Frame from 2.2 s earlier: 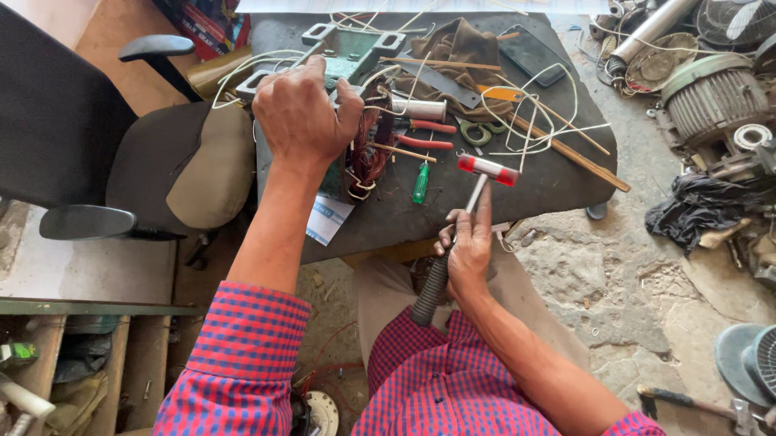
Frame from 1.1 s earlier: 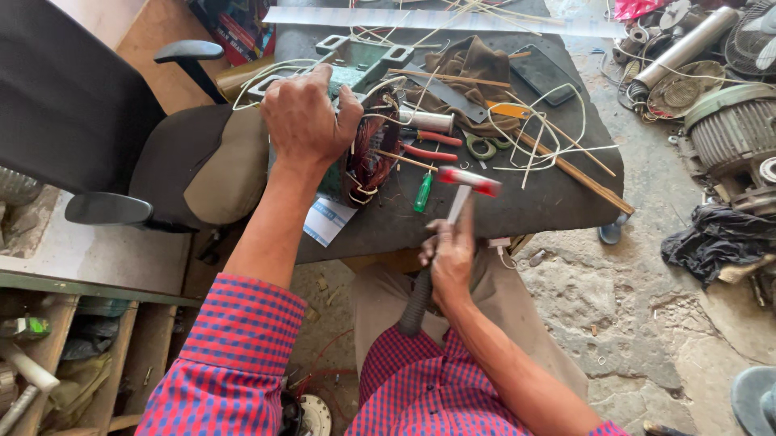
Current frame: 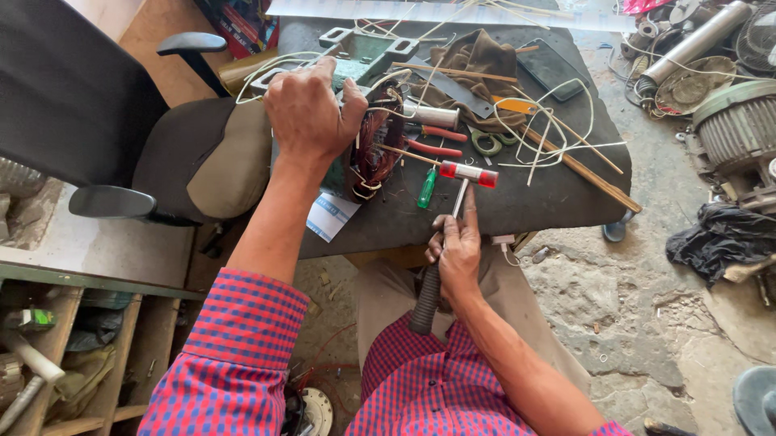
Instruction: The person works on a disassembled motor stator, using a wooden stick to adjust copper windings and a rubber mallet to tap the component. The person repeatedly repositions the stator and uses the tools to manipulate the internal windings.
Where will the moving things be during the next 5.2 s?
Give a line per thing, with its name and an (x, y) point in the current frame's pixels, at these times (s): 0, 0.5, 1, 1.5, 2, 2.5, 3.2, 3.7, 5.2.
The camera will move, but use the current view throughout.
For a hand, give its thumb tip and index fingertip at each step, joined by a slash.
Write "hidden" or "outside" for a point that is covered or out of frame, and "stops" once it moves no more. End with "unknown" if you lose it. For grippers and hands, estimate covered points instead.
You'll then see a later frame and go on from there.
red-tipped mallet with black grip: (447, 242) (460, 239) (446, 241) (455, 237) (447, 241) (444, 240) (439, 241) (453, 236) (432, 236)
right hand: (448, 220)/(474, 188) (462, 217)/(494, 191) (446, 219)/(473, 188) (453, 217)/(485, 187) (449, 216)/(478, 187) (448, 217)/(478, 188) (446, 214)/(475, 184) (454, 212)/(487, 186) (440, 210)/(468, 179)

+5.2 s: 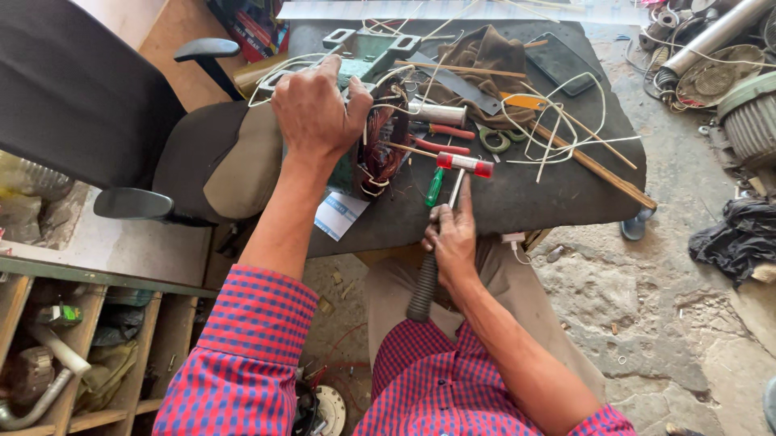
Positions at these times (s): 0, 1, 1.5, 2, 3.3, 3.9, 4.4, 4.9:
green motor stator with copper windings: (353, 117) (354, 115) (357, 109) (363, 105) (366, 103) (360, 109) (350, 113) (349, 114)
red-tipped mallet with black grip: (443, 231) (443, 230) (461, 225) (444, 225) (441, 226) (494, 139) (485, 141) (485, 141)
short thin wooden stick: (413, 150) (413, 150) (413, 150) (413, 150) (413, 150) (413, 150) (395, 144) hidden
right hand: (450, 205)/(478, 173) (447, 205)/(474, 173) (462, 201)/(495, 176) (446, 202)/(472, 172) (439, 202)/(462, 171) (488, 148)/(476, 102) (424, 160)/(398, 142) (415, 149)/(384, 141)

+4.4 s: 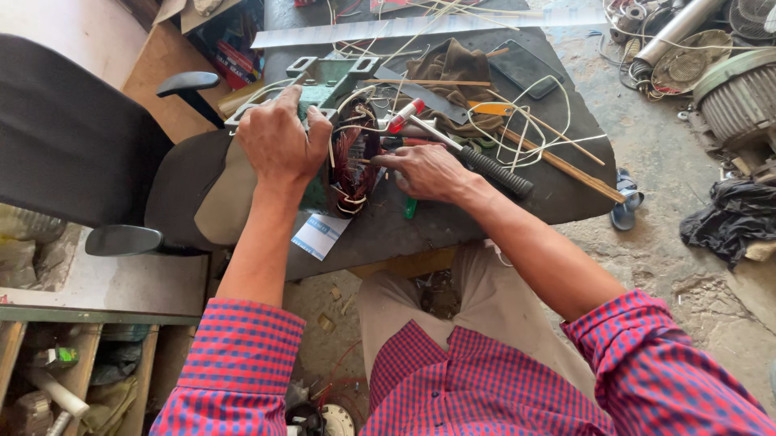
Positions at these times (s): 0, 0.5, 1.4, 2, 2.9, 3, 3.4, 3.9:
short thin wooden stick: (370, 161) hidden hidden hidden (376, 162) (373, 159) (382, 166) (393, 176)
left hand: (314, 110)/(296, 84) (316, 110)/(298, 90) (316, 110)/(299, 95) (318, 112)/(298, 102) stops
right hand: (400, 174)/(373, 158) (391, 163)/(361, 158) (388, 166)/(369, 160) (384, 172)/(362, 161) (391, 166)/(382, 157) (388, 162)/(383, 155) (382, 163)/(386, 164) (402, 178)/(405, 173)

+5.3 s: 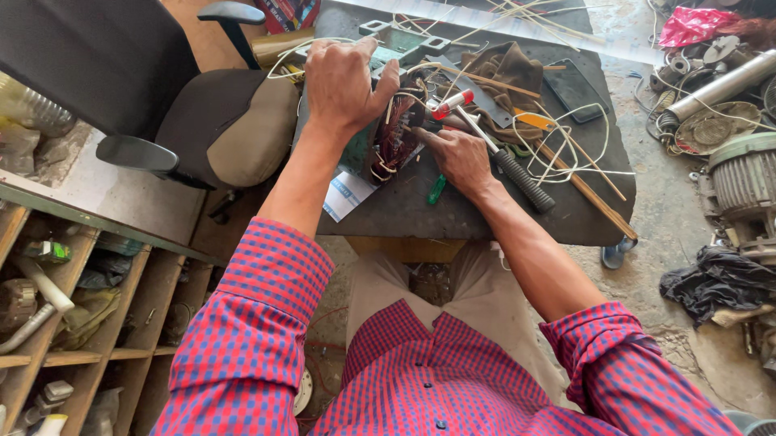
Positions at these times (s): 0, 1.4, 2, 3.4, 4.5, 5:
green motor stator with copper windings: (366, 105) (378, 98) (379, 96) (372, 87) (375, 88) (370, 96)
short thin wooden stick: (412, 155) hidden hidden hidden (411, 142) (421, 136)
left hand: (397, 65)/(373, 46) (389, 89)/(376, 50) (383, 92)/(379, 48) (389, 89)/(378, 44) (397, 88)/(381, 42) (392, 82)/(377, 46)
right hand: (433, 145)/(416, 128) (433, 158)/(411, 139) (432, 163)/(410, 139) (426, 165)/(404, 140) (417, 148)/(424, 154) (478, 148)/(486, 132)

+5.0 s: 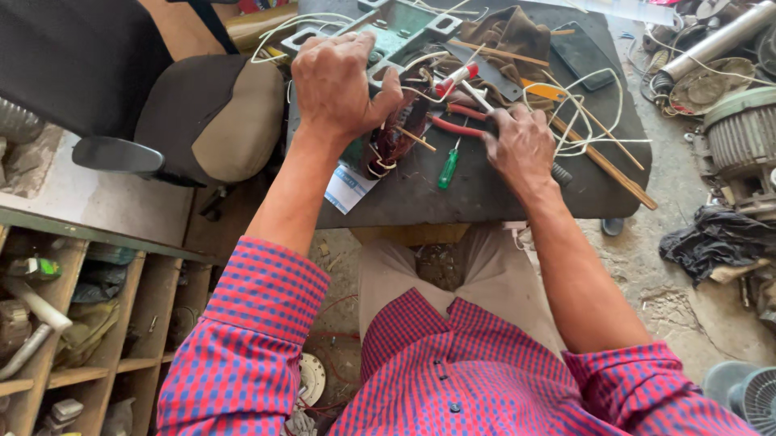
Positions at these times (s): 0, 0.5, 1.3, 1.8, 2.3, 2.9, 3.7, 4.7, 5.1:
green motor stator with copper windings: (366, 88) (363, 83) (369, 82) (373, 74) stops
red-tipped mallet with black grip: (503, 124) (516, 124) (438, 210) (444, 208) (448, 204) (449, 204) (441, 199) (447, 201) (447, 201)
left hand: (390, 72)/(370, 32) (399, 68)/(368, 61) (403, 60)/(373, 59) stops
right hand: (480, 133)/(487, 116) (512, 128)/(513, 104) (422, 214)/(455, 183) (426, 211)/(463, 183) (426, 205)/(462, 180) (428, 205)/(464, 179) (422, 204)/(455, 175) (427, 201)/(463, 176) (423, 201)/(460, 178)

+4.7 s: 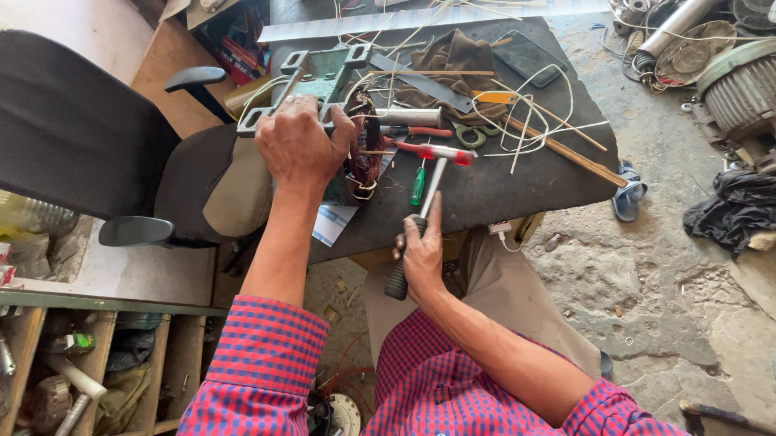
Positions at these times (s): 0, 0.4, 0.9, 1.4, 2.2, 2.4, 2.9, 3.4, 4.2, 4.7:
green motor stator with copper windings: (320, 122) (321, 123) (318, 121) (318, 121) (317, 120) (318, 117) (326, 110) stops
red-tipped mallet with black grip: (422, 219) (422, 220) (411, 219) (406, 220) (411, 217) (403, 215) (422, 209) (404, 213) (400, 217) (398, 216)
left hand: (337, 106)/(313, 110) (337, 106)/(313, 108) (336, 105)/(312, 107) (333, 107)/(311, 107) (331, 107)/(308, 105) (333, 104)/(310, 101) (324, 116)/(304, 96) stops
right hand: (404, 223)/(436, 192) (400, 224)/(434, 194) (396, 223)/(423, 187) (398, 222)/(430, 190) (395, 224)/(424, 192) (388, 225)/(415, 187) (403, 215)/(437, 183) (390, 224)/(417, 186) stops

